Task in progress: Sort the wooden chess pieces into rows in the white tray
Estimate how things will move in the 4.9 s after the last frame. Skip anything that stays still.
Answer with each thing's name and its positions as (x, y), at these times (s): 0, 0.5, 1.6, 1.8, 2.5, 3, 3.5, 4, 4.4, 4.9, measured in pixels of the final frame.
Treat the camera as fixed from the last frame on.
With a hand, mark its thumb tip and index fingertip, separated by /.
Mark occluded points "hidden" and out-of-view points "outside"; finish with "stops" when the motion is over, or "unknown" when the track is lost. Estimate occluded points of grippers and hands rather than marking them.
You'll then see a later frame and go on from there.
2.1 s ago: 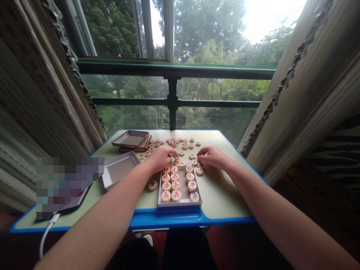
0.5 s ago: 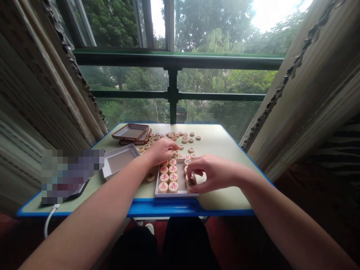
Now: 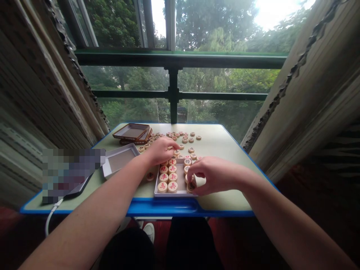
round wooden chess piece with black character: hidden hidden hidden hidden hidden hidden (164, 154) (163, 155) (165, 147) (179, 146)
left hand: (172, 149)/(180, 150) (173, 150)/(179, 151) (166, 149)/(176, 149) (164, 148)/(174, 148) (168, 148)/(173, 147) (168, 146)/(171, 144) (164, 156)/(167, 154) (161, 158)/(168, 156) (166, 149)/(168, 146) (179, 150)/(178, 145)
right hand: (196, 192)/(192, 185) (194, 193)/(188, 188) (199, 148)/(194, 146) (197, 150)/(191, 150) (195, 154)/(190, 154) (186, 153)/(180, 155) (183, 150)/(180, 155) (183, 150)/(180, 155) (184, 149)/(182, 154) (182, 148)/(180, 145)

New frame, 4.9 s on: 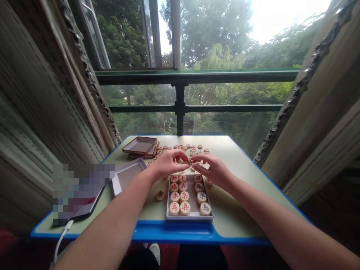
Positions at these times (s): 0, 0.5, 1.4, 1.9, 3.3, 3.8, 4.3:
round wooden chess piece with black character: (190, 162) (191, 160) (190, 175) (190, 176) (191, 179) (192, 181) (191, 184)
left hand: (190, 167)/(188, 161) (190, 167)/(191, 160) (182, 163)/(187, 160) (185, 168)/(189, 168) (187, 161)/(186, 161) (187, 159)/(186, 161) (181, 157)/(182, 159)
right hand: (193, 165)/(190, 161) (194, 163)/(192, 159) (190, 176)/(191, 172) (190, 176)/(190, 173) (191, 181)/(191, 178) (190, 181)/(190, 179) (191, 186)/(191, 191)

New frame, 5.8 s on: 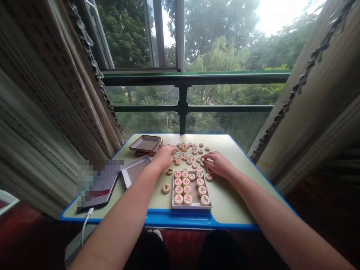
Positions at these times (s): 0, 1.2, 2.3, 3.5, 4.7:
round wooden chess piece with black character: hidden (206, 157) (191, 175) stops
left hand: (170, 154)/(177, 152) (178, 160)/(183, 160) (174, 157)/(181, 156) stops
right hand: (204, 161)/(201, 159) (205, 154)/(204, 156) (193, 177)/(188, 174) (200, 158)/(194, 157) (201, 155)/(200, 153)

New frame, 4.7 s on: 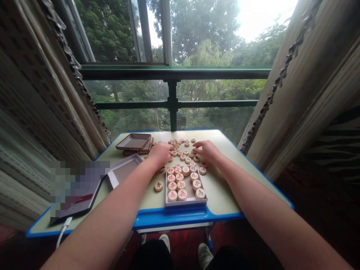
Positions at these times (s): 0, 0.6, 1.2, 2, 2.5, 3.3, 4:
round wooden chess piece with black character: (195, 151) (186, 166) (185, 175) (188, 179) stops
right hand: (194, 149)/(193, 147) (189, 169)/(184, 165) (190, 178)/(183, 175) (190, 178)/(186, 178) (189, 180)/(186, 180) (190, 171)/(186, 172) (198, 155)/(194, 155)

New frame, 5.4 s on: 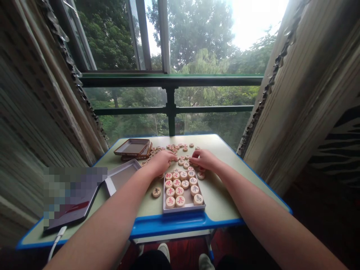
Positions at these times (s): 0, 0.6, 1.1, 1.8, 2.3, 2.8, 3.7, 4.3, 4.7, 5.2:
left hand: (170, 161)/(179, 160) (170, 160)/(179, 162) (166, 159)/(176, 154) (159, 160)/(165, 159) (151, 159)/(162, 154) (149, 152)/(158, 147) (169, 156)/(169, 154) (176, 159)/(181, 157) (181, 154)/(180, 146) (179, 156)/(180, 153)
right hand: (189, 159)/(191, 161) (197, 158)/(191, 158) (195, 162)/(197, 163) (196, 155)/(196, 155) (195, 156)/(194, 154) (193, 157)/(192, 157) (182, 159)/(178, 161) (194, 154)/(189, 155) (189, 152)/(184, 149) (186, 158)/(182, 158)

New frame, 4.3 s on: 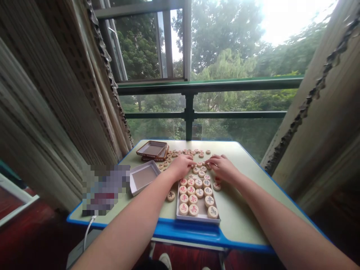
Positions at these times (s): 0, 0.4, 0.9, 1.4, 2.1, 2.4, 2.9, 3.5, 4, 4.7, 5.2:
round wooden chess piece with black character: hidden hidden (196, 169) (197, 169) (199, 159) (201, 164) (200, 187) (198, 192) stops
left hand: (192, 165)/(197, 164) (197, 161)/(197, 153) (195, 163)/(196, 160) (195, 169)/(196, 167) (198, 161)/(198, 160) (196, 162)/(198, 165) (194, 169)/(198, 169) (189, 165)/(189, 167) (189, 164)/(189, 167) (189, 164)/(189, 166) (186, 163)/(190, 163)
right hand: (211, 162)/(205, 162) (205, 160)/(201, 156) (202, 166)/(198, 166) (199, 172)/(196, 168) (200, 166)/(199, 158) (201, 169)/(200, 164) (201, 195)/(200, 187) (200, 195)/(199, 188) (200, 197)/(197, 194) (201, 188)/(195, 188) (202, 192)/(197, 190)

